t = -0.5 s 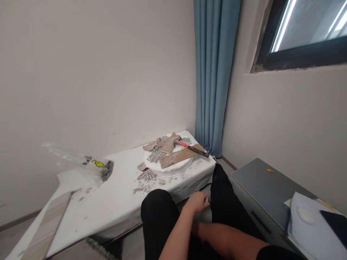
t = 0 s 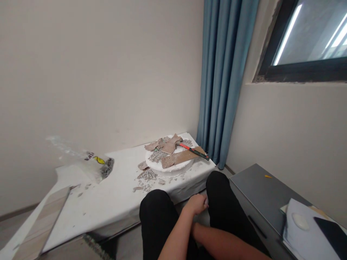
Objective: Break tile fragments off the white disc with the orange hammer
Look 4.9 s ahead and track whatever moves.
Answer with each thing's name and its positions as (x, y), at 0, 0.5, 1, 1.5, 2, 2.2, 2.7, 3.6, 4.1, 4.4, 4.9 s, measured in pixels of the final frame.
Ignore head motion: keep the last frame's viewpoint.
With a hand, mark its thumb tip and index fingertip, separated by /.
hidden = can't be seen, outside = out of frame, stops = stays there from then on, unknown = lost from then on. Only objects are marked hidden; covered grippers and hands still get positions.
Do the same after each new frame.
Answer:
orange-handled hammer: (189, 148) (189, 148) (189, 148) (185, 147) (185, 147) (185, 148) (186, 148) (186, 146) (182, 149) (182, 150) (182, 153)
left hand: (206, 207)/(205, 205) (197, 186)/(196, 188) (171, 152)/(170, 155) (171, 154)/(170, 157) (171, 155)/(172, 156) (171, 155)/(172, 156) (172, 155)/(173, 156) (173, 157)/(172, 157) (173, 157)/(170, 153) stops

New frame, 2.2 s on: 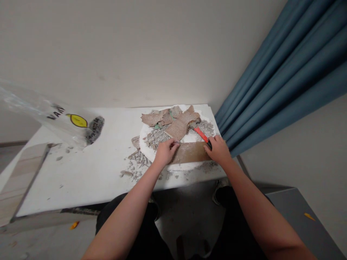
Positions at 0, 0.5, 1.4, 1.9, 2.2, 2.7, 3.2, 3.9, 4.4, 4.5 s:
orange-handled hammer: (202, 135) (202, 135) (203, 133) (199, 147) (199, 148) (196, 153) (195, 155) (200, 151) (195, 156) (196, 153)
right hand: (206, 146)/(208, 142) (206, 146)/(208, 141) (209, 142)/(211, 141) (206, 163)/(202, 150) (206, 165)/(199, 149) (204, 167)/(199, 151) (204, 168)/(198, 152) stops

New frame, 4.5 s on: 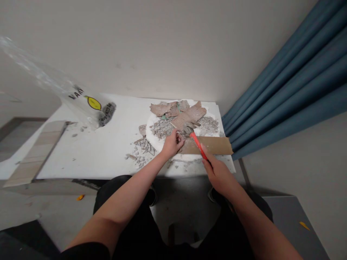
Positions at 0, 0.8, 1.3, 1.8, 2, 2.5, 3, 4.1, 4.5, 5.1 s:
orange-handled hammer: (198, 145) (197, 145) (195, 148) (196, 147) (205, 143) (204, 144) (203, 142) (203, 143) (203, 143) (199, 145)
left hand: (183, 141)/(181, 132) (183, 141)/(181, 132) (180, 138)/(178, 128) (149, 131)/(148, 126) (148, 152)/(146, 151) (151, 154)/(152, 155) (169, 138)/(168, 137) (186, 138)/(183, 139) (186, 138)/(184, 140) (186, 139)/(183, 132)
right hand: (202, 161)/(199, 146) (202, 161)/(198, 145) (201, 162)/(197, 147) (200, 159)/(197, 145) (208, 155)/(206, 141) (206, 154)/(205, 141) (206, 154)/(204, 140) (206, 154)/(205, 141) (206, 154)/(204, 141) (206, 159)/(202, 144)

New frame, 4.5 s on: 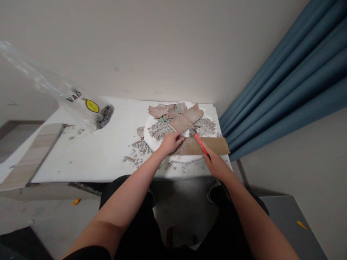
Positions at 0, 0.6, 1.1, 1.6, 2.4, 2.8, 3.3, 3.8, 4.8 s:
left hand: (184, 139)/(182, 142) (184, 141)/(181, 134) (184, 142)/(180, 135) (184, 142)/(180, 135) (183, 143)/(181, 135) (184, 143)/(181, 135) (183, 144)/(182, 133) (167, 136)/(166, 125) (158, 162)/(157, 160)
right hand: (204, 155)/(202, 142) (203, 160)/(199, 145) (201, 161)/(198, 146) (202, 161)/(199, 145) (200, 161)/(198, 145) (203, 160)/(200, 144) (201, 163)/(199, 147) (199, 162)/(196, 147) (204, 156)/(203, 142)

